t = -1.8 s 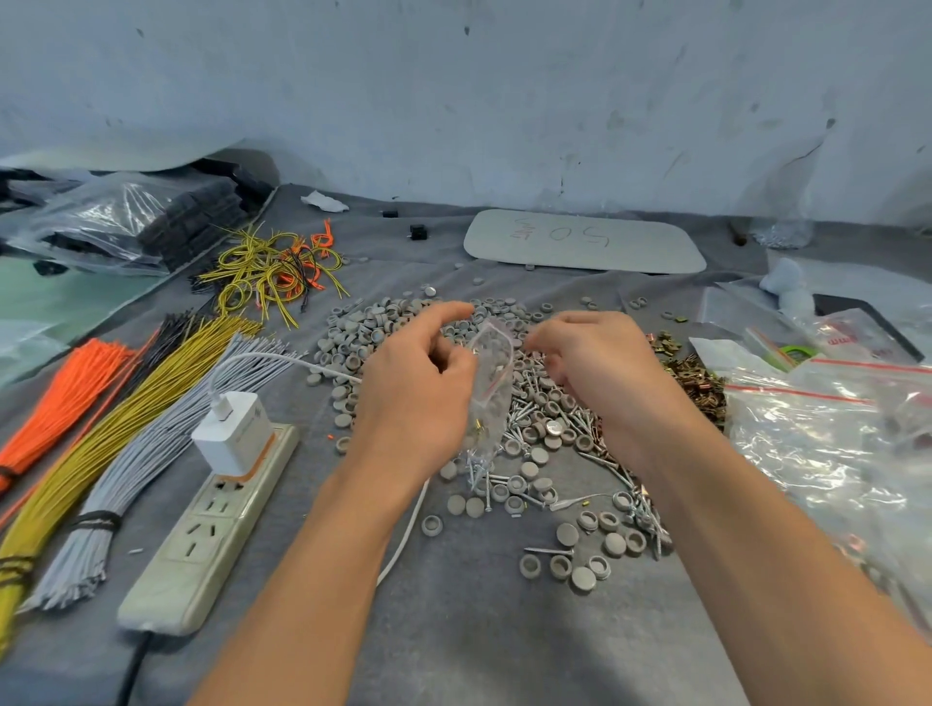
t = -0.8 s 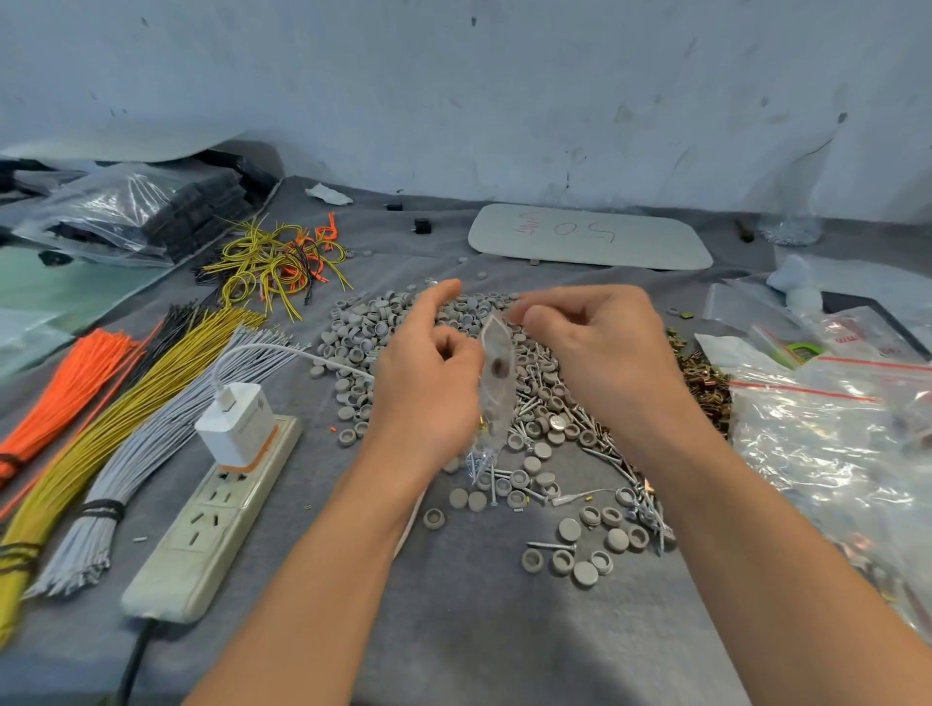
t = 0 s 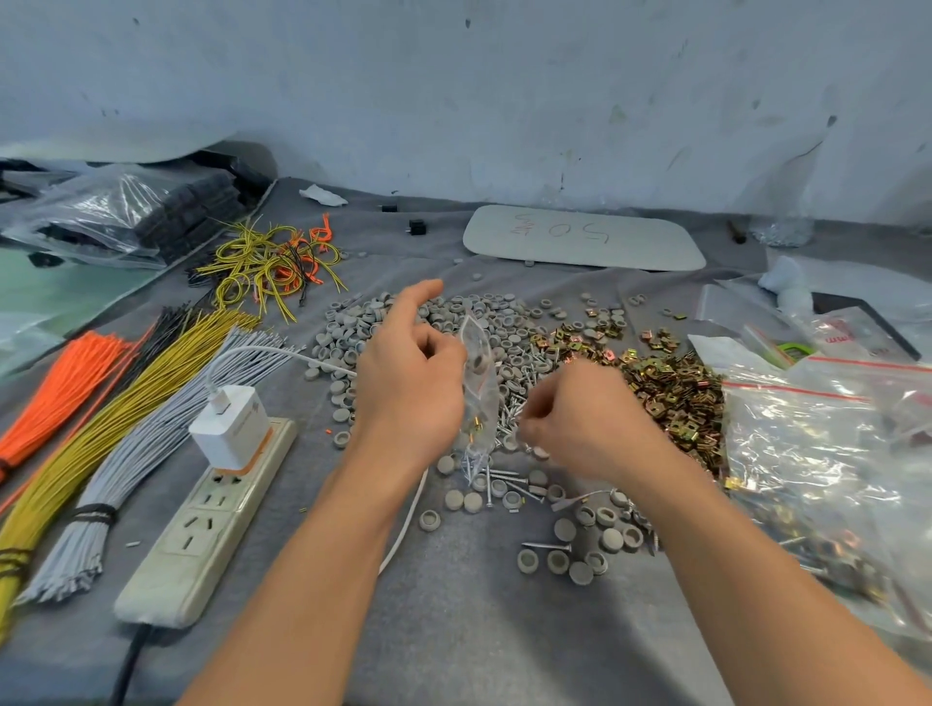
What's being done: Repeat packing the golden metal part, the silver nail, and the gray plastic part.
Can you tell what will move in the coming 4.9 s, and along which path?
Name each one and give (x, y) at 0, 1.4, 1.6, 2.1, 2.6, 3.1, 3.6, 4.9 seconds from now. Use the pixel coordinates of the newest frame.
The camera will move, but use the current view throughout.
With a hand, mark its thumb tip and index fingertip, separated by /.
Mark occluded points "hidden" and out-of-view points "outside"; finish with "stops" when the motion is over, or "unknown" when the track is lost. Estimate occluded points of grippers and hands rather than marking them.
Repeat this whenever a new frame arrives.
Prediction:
clear zip bag of nails, caps and golden parts: (478, 396) (507, 400) (509, 399) (518, 403) (518, 412) (517, 413) (517, 364) (565, 321)
left hand: (440, 338)/(442, 275) (474, 331)/(476, 323) (473, 327)/(471, 326) (506, 361)/(500, 342) (506, 358)/(505, 353) (508, 362)/(508, 355) (489, 315)/(508, 328) (532, 384)/(536, 381)
right hand: (523, 428)/(523, 434) (541, 359)/(542, 357) (548, 348)/(549, 343) (545, 346)/(550, 361) (523, 359)/(535, 371) (522, 357)/(524, 365) (552, 345)/(523, 352) (563, 396)/(555, 377)

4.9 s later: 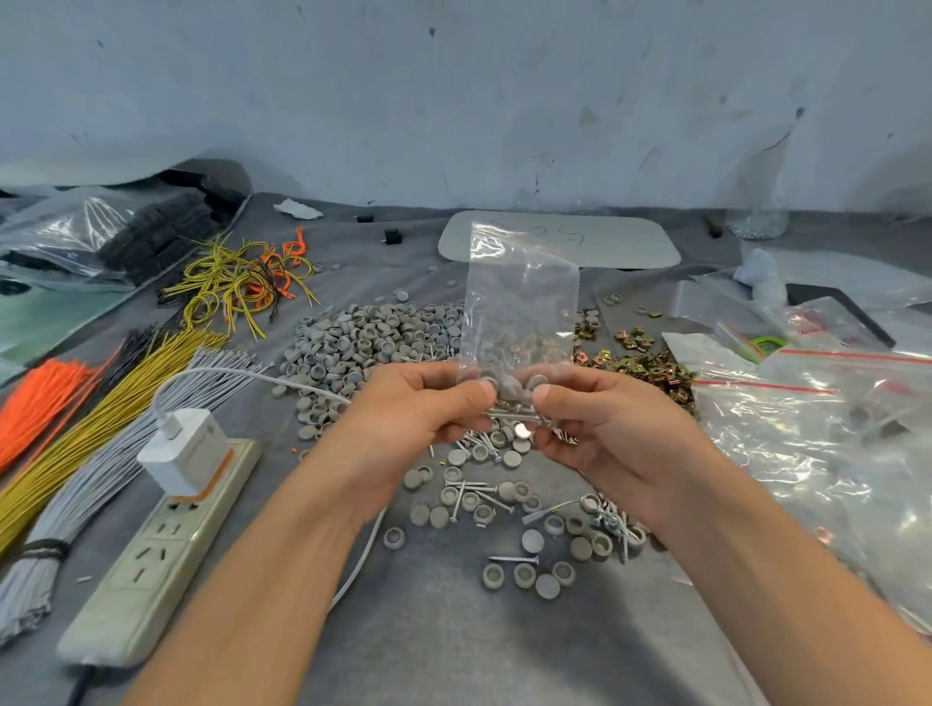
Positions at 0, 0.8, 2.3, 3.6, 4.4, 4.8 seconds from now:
clear zip bag of nails, caps and golden parts: (520, 328) (662, 358) (826, 424) (876, 488) (843, 477) (871, 485)
small clear bag of gray caps: hidden hidden hidden hidden (839, 603) outside
left hand: (490, 393)/(495, 390) (604, 451)/(622, 421) (725, 451)/(707, 415) (829, 538)/(826, 476) (774, 438)/(783, 431) (813, 507)/(818, 431)
right hand: (522, 404)/(513, 385) (620, 457)/(624, 432) (798, 465)/(797, 486) (891, 527)/(868, 480) (834, 590)/(819, 594) (915, 468)/outside

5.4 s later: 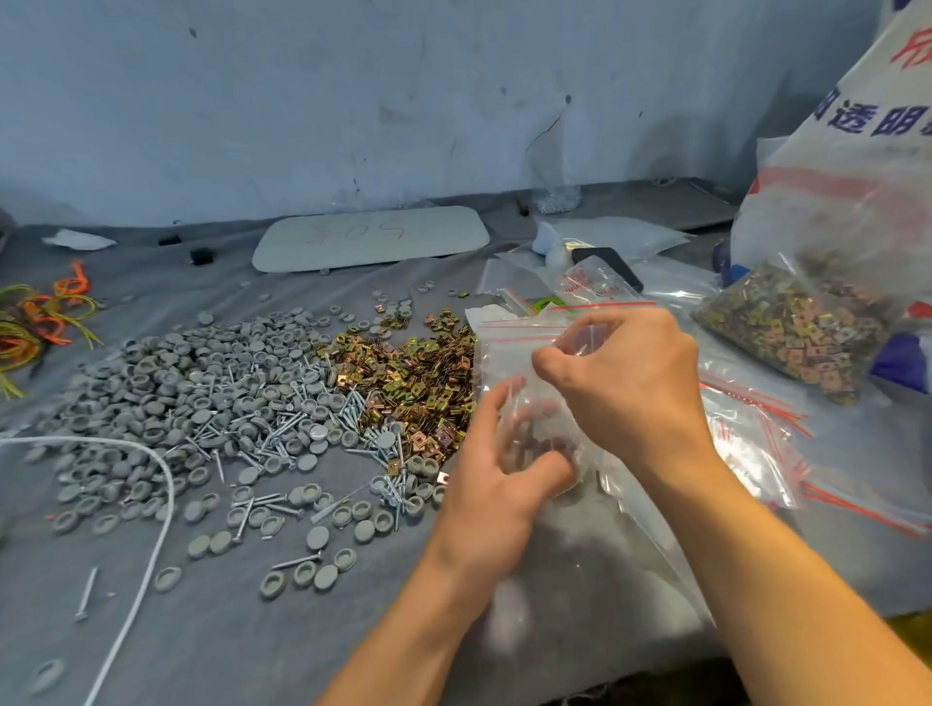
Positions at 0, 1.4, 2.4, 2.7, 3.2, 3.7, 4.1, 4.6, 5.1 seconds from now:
clear zip bag of nails, caps and golden parts: (524, 408) (524, 408) (524, 408) (524, 408) (524, 408) (524, 408) (524, 408) (539, 416) (539, 426)
small clear bag of gray caps: (542, 429) hidden hidden hidden (497, 409) stops
small empty clear bag: hidden (461, 282) (430, 306) stops
large clear bag with red zip strip: (641, 488) (641, 488) (625, 433) (619, 435) (646, 418) (626, 332) (633, 325) (629, 291) (629, 291)
stack of empty zip bags: (743, 451) hidden hidden hidden (725, 433) (707, 388) (684, 392) (692, 383) (692, 383)
left hand: (570, 454)/(528, 384) (448, 319)/(431, 304) (482, 320)/(469, 273) (581, 365)/(561, 284) (598, 384)/(604, 348) (597, 382)/(607, 364) (567, 328)/(585, 322) (498, 348)/(506, 300) (531, 391)/(527, 365)
right hand: (539, 353)/(556, 365) (601, 441)/(598, 373) (590, 295)/(593, 293) (579, 309)/(570, 294) (609, 513)/(632, 402) (607, 398)/(623, 354) (622, 406)/(633, 361) (568, 407)/(595, 359) (553, 428)/(560, 366)

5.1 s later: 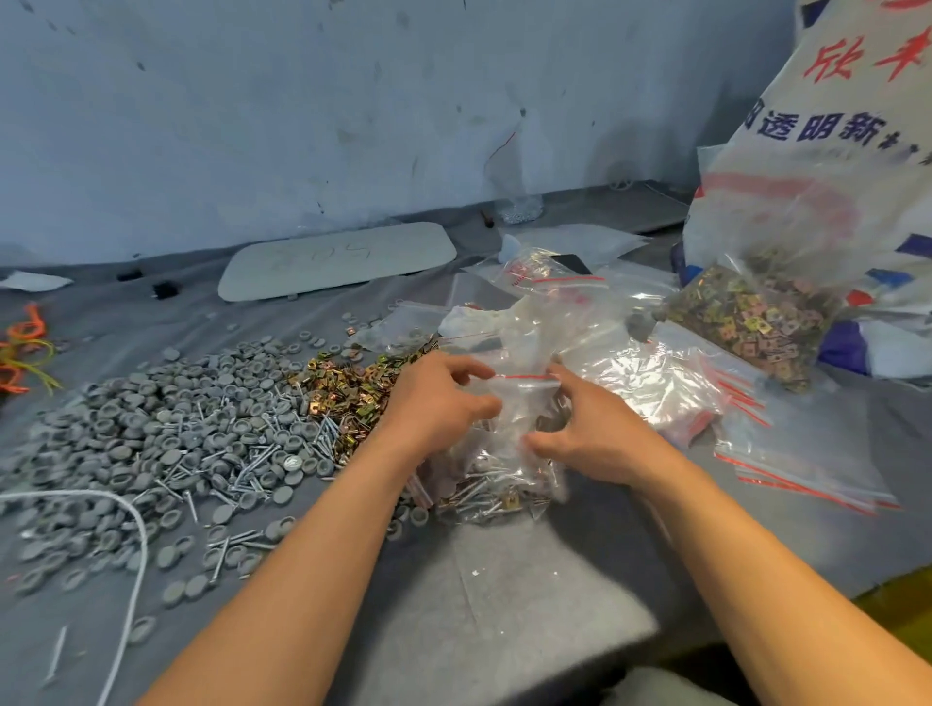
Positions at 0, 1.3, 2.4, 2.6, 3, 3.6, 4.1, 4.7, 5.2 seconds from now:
clear zip bag of nails, caps and golden parts: (502, 444) (484, 437) stops
small clear bag of gray caps: (431, 477) (430, 436) hidden hidden hidden hidden hidden hidden hidden
stack of empty zip bags: (648, 386) (655, 388) (594, 359) (624, 320) (586, 383) (599, 388) (601, 406) (625, 397) (596, 423)
small clear zip bag: hidden hidden hidden hidden hidden hidden (541, 413) (318, 338) (249, 418)
left hand: (500, 405)/(495, 380) (451, 356)/(451, 345) (514, 358)/(527, 352) (519, 348)/(511, 329) (570, 397)/(571, 380) (573, 403)/(608, 376) (592, 409)/(594, 399) (293, 359)/(302, 342) (259, 379)/(238, 358)
right hand: (524, 440)/(528, 377) (579, 383)/(575, 387) (599, 363)/(588, 345) (633, 333)/(625, 308) (603, 375)/(599, 363) (578, 425)/(571, 371) (587, 391)/(565, 381) (562, 445)/(582, 392) (246, 383)/(258, 417)

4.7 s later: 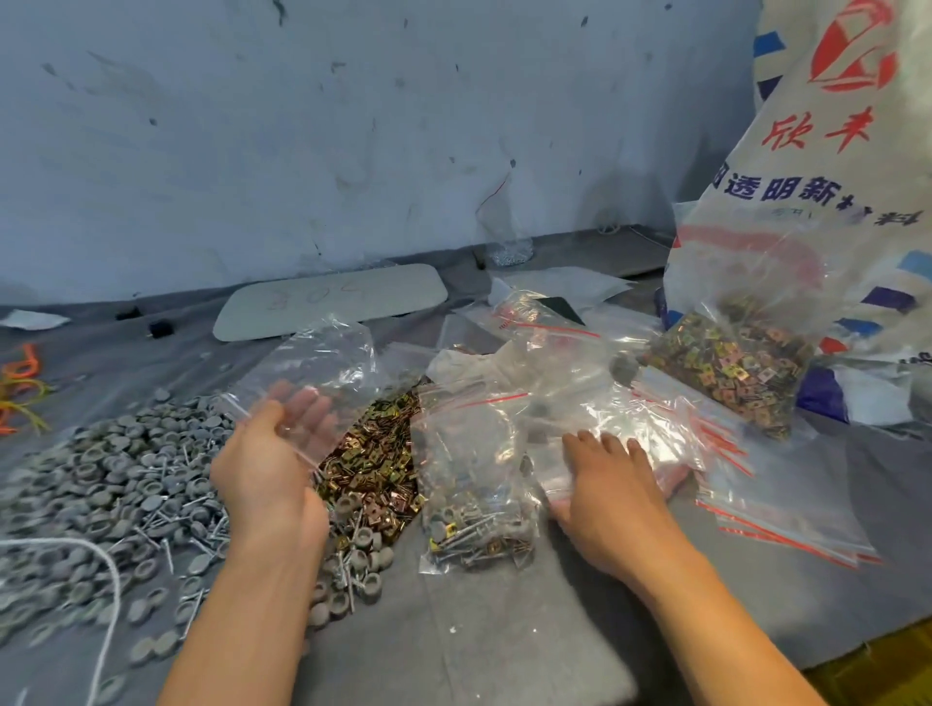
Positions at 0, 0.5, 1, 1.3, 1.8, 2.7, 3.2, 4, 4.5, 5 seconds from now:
large clear bag with red zip strip: (553, 349) (553, 349) (553, 349) (553, 349) (553, 349) (553, 349) (558, 364) (536, 372) stops
stack of empty zip bags: (604, 444) (584, 482) stops
small clear zip bag: (303, 386) (228, 469) (157, 471) (196, 498) (213, 493) (165, 457) (155, 455) (140, 459) (162, 460) (193, 463)
green digital timer: hidden hidden hidden hidden hidden hidden (491, 358) (483, 373) (399, 340) (344, 538)
left hand: (277, 407)/(286, 389) (240, 429)/(220, 410) (189, 510)/(166, 469) (211, 527)/(196, 472) (222, 516)/(223, 455) (204, 476)/(198, 505) (188, 470)/(198, 498) (170, 488)/(184, 476) (189, 486)/(198, 497) (225, 487)/(234, 486)
right hand: (545, 492)/(565, 437) (226, 434)/(237, 468) (139, 477)/(161, 493) (201, 482)/(190, 527) (235, 487)/(254, 521) (386, 374)/(406, 341) (461, 400)/(462, 408) (498, 373)/(503, 377) (428, 331)/(401, 329) (386, 469)/(364, 472)

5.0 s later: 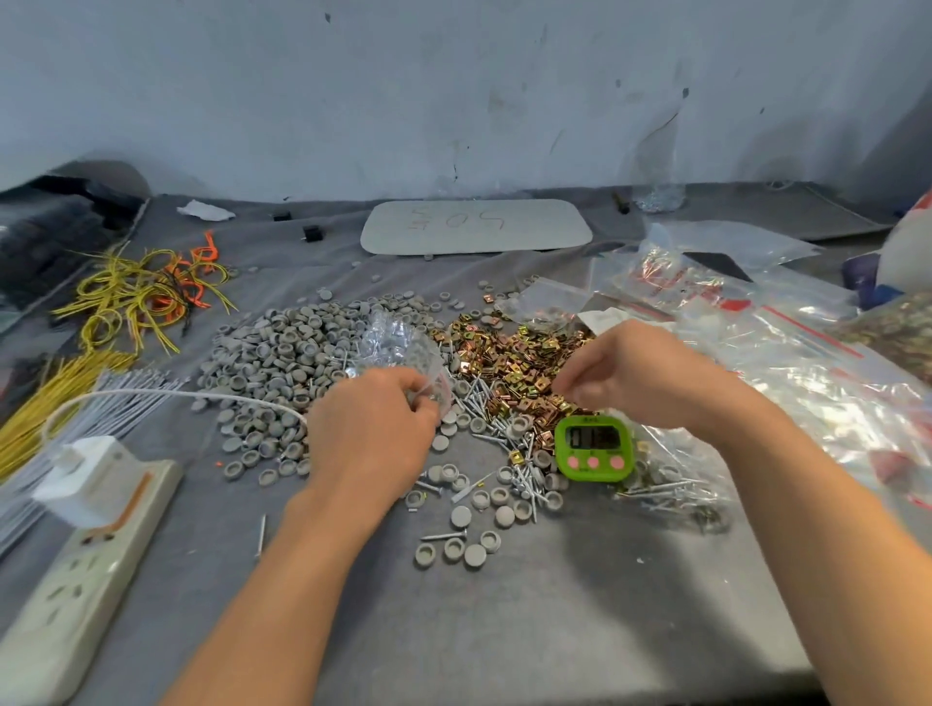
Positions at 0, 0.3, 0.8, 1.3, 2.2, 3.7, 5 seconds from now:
small clear zip bag: (400, 357) (408, 358) (391, 347) (357, 373) (339, 366) (412, 409) (380, 375)
left hand: (427, 384)/(431, 385) (435, 399)/(431, 383) (388, 369)/(407, 366) (385, 413)/(382, 370) (369, 411)/(368, 364) (414, 385)/(433, 339) (417, 411)/(398, 354)
right hand: (573, 397)/(555, 396) (537, 409)/(502, 374) (532, 400)/(514, 402) (448, 422)/(438, 404) (452, 460)/(443, 470) (420, 399)/(402, 412) (452, 444)/(452, 445)

